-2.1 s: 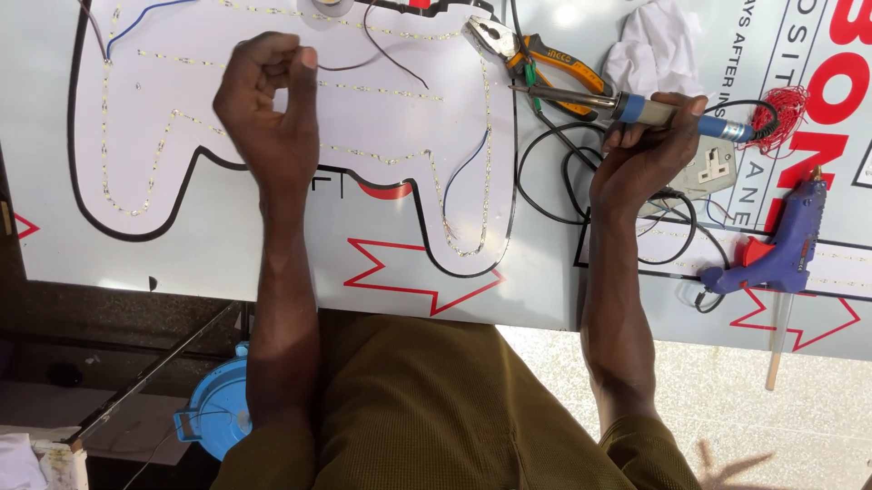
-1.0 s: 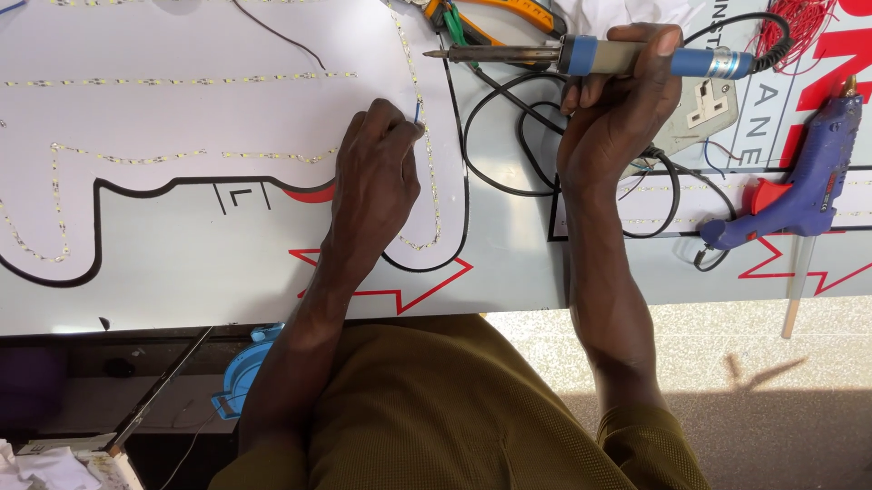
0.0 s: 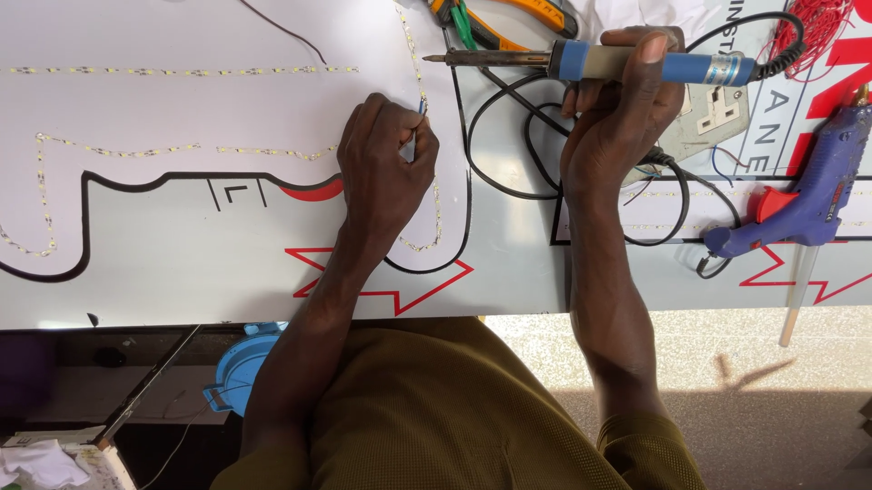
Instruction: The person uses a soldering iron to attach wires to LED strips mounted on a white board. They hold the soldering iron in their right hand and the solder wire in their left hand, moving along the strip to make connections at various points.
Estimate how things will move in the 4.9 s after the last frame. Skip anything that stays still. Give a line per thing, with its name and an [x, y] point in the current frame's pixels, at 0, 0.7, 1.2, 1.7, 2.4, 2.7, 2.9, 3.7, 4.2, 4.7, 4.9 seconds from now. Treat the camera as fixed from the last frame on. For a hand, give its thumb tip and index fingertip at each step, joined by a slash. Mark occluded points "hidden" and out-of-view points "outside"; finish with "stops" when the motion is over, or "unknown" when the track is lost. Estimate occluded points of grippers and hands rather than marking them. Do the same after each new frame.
blue soldering iron: [570, 60] [544, 79] [543, 80] [544, 79] [551, 77] [554, 76] [551, 74] [577, 68] [550, 22] [508, 139] [540, 167]
short thin brown wire: [424, 120] hidden hidden hidden hidden hidden hidden hidden [384, 173] stops
left hand: [413, 125]/[411, 138] [412, 122]/[411, 132] [412, 121]/[411, 131] [411, 121]/[410, 131] [413, 123]/[408, 131] [413, 123]/[406, 131] [415, 123]/[406, 130] [412, 120]/[404, 124] [221, 79]/[185, 28] outside outside
right hand: [659, 45]/[610, 52] [620, 49]/[584, 71] [620, 50]/[585, 71] [622, 49]/[583, 71] [630, 48]/[592, 69] [636, 52]/[596, 70] [636, 50]/[594, 66] [669, 55]/[618, 60] [567, 100]/[585, 41] [537, 200]/[538, 143] [575, 222]/[573, 179]

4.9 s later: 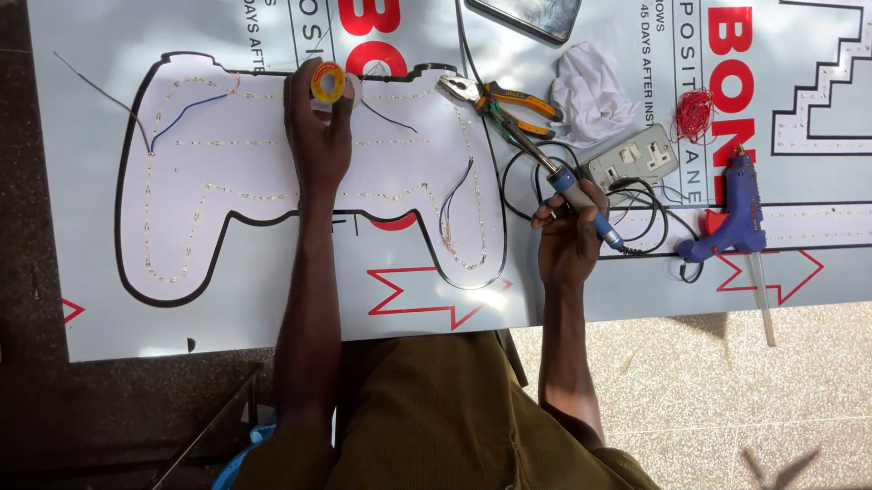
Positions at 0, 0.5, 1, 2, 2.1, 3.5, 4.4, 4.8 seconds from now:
blue soldering iron: [563, 180] [633, 188] [642, 185] [602, 187] [604, 200] [541, 204] [702, 329] [747, 399]
yellow solder spool: [327, 84] [340, 100] [353, 115] [353, 115] [353, 115] [343, 111] [486, 204] [583, 320]
white cloth: [594, 95] [594, 95] [602, 88] [590, 91] [587, 92] [571, 107] stops
left hand: [344, 89]/[320, 60] [392, 133]/[387, 95] [568, 100]/[571, 88] [567, 117]/[580, 93] [558, 122]/[571, 97] [354, 121]/[333, 85] [509, 220]/[497, 181] [598, 336]/[609, 309]
right hand: [594, 210]/[585, 187] [640, 225]/[643, 202] [644, 222]/[647, 200] [628, 219]/[617, 198] [629, 232]/[619, 211] [556, 250]/[556, 220] [697, 378]/[707, 350] [737, 447]/[752, 422]

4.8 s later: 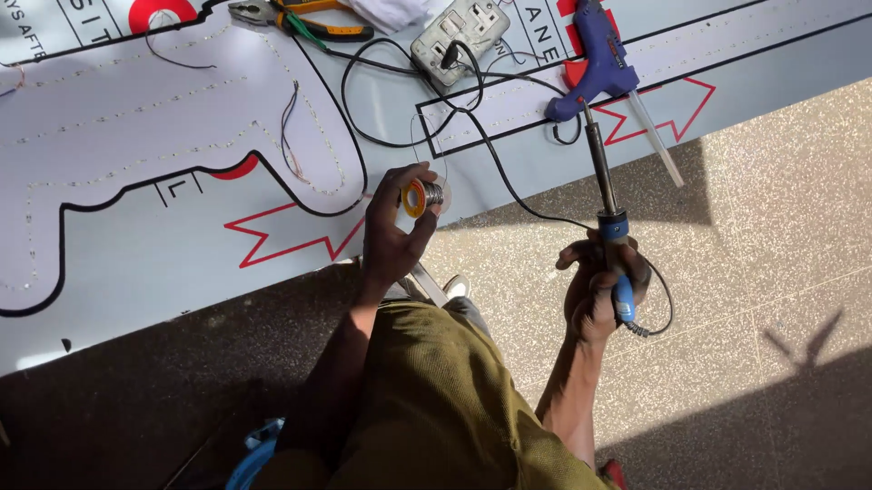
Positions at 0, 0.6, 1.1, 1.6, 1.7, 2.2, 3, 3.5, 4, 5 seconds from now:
blue soldering iron: [613, 226] [847, 208] [638, 89] [523, 155] [565, 151] outside outside [623, 23] [568, 5] outside
yellow solder spool: [422, 197] [523, 233] [493, 189] [469, 192] [480, 201] [601, 150] [577, 158] [493, 174] [490, 145] [483, 144]
short thin dark wire: [170, 61] [170, 61] [170, 61] hidden hidden hidden hidden hidden hidden [377, 57]
left hand: [435, 206]/[428, 171] [534, 248]/[524, 192] [506, 206]/[494, 139] [493, 189]/[451, 172] [505, 200]/[463, 190] [632, 149]/[603, 131] [579, 160]/[607, 125] [495, 178]/[506, 149] [509, 154]/[494, 110] [343, 8]/[344, 18]
right hand: [614, 277]/[625, 248] [852, 269]/[862, 237] [632, 140]/[625, 132] [541, 193]/[538, 178] [579, 183]/[569, 179] outside [651, 72]/[692, 51] [573, 98]/[596, 86] [526, 86]/[548, 75] [477, 62]/[476, 60]

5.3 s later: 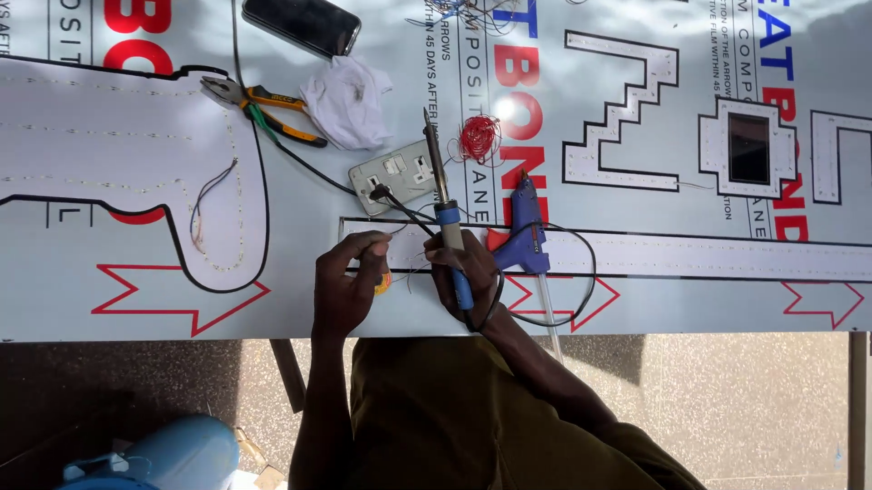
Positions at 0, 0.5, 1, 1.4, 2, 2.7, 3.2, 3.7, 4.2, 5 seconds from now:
blue soldering iron: [448, 214] [509, 252] [711, 248] outside [819, 277] [669, 259] [582, 226] [591, 237] [698, 241] outside
yellow solder spool: [381, 282] [413, 294] [449, 308] [627, 266] [651, 217] [642, 228] stops
blue hot glue gun: [525, 238] [525, 238] [525, 238] [525, 238] [525, 238] [525, 238] [525, 238] [525, 238] [525, 238] [565, 200]
short thin dark wire: [405, 226] [432, 271] [458, 316] hidden hidden [653, 205] stops
left hand: [380, 247]/[390, 245] [397, 254]/[401, 258] [474, 288]/[479, 288] [674, 254]/[658, 258] [698, 207]/[676, 184] [487, 305]/[476, 281] [407, 233]/[364, 186] [320, 270]/[305, 230] [462, 275]/[484, 272] [549, 236]/[544, 214]
right hand: [431, 252]/[440, 250] [482, 284]/[486, 285] [677, 285]/[679, 282] [834, 287]/[836, 285] [777, 297]/[787, 292] [628, 303]/[647, 300] [527, 273]/[553, 256] [535, 273]/[564, 263] [648, 283]/[667, 260] outside

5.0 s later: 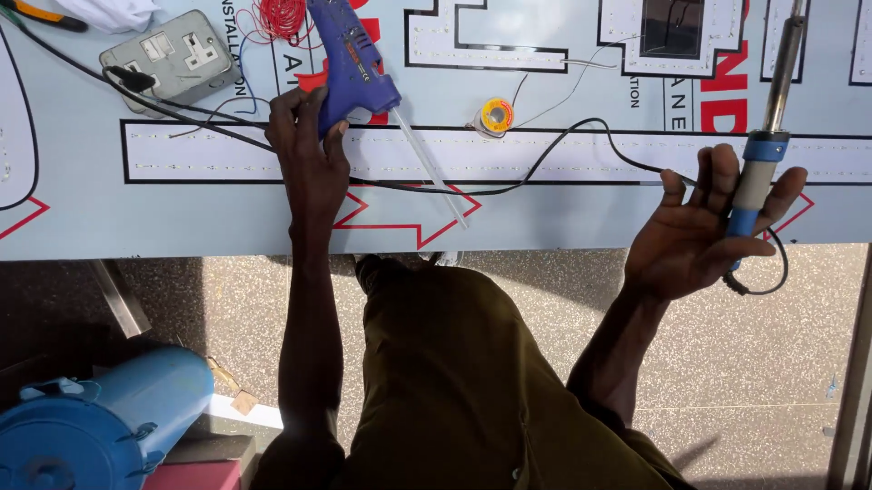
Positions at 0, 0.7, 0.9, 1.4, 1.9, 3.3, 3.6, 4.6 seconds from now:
blue soldering iron: [766, 147] [761, 228] [687, 188] [675, 160] [741, 164] [534, 71] [773, 63] [671, 70]
blue hot glue gun: [352, 71] outside [340, 17] stops
left hand: [338, 120]/[325, 90] [345, 37]/outside [427, 139]/[433, 111] [402, 225]/[400, 217] [538, 137]/[542, 118] [428, 156]/[438, 154] [417, 132]/[420, 142] [527, 121]/[521, 128]
right hand: [767, 249]/[796, 179] [707, 276]/[736, 254] [634, 240]/[667, 210] [631, 208]/[653, 180] [750, 233]/[754, 185] [506, 132]/[511, 113] [777, 136]/[777, 74] [713, 84]/[689, 69]

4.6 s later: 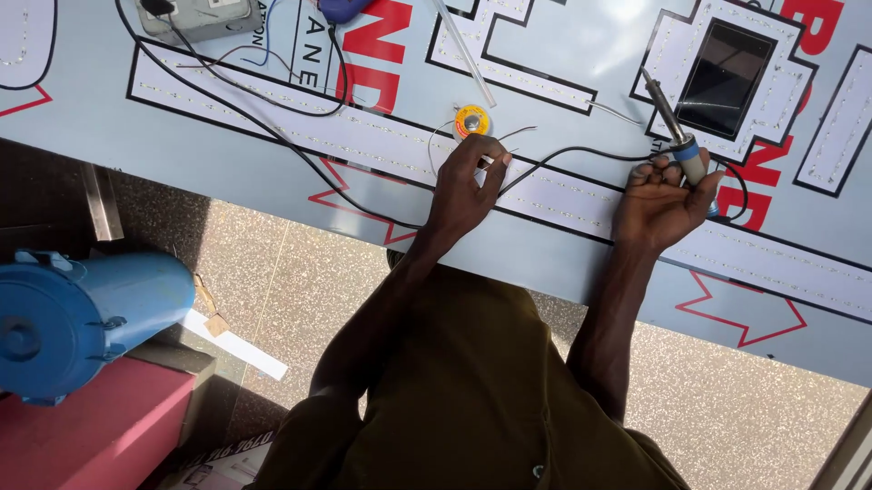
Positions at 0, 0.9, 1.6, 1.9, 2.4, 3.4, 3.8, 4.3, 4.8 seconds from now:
blue soldering iron: [684, 148] [636, 162] [630, 159] [627, 158] [631, 152] [610, 171] [610, 172] [601, 169] [630, 174]
short thin dark wire: [515, 132] [523, 130] [529, 127] stops
left hand: [506, 158]/[500, 162] [536, 135]/[534, 137] [541, 127]/[539, 132] stops
right hand: [718, 176]/[703, 152] [685, 179]/[656, 161] [675, 169]/[648, 160] [675, 167]/[647, 160] [638, 182]/[640, 166] [602, 198]/[614, 188] [599, 200]/[612, 191] [591, 194]/[605, 187] [611, 205]/[632, 196]

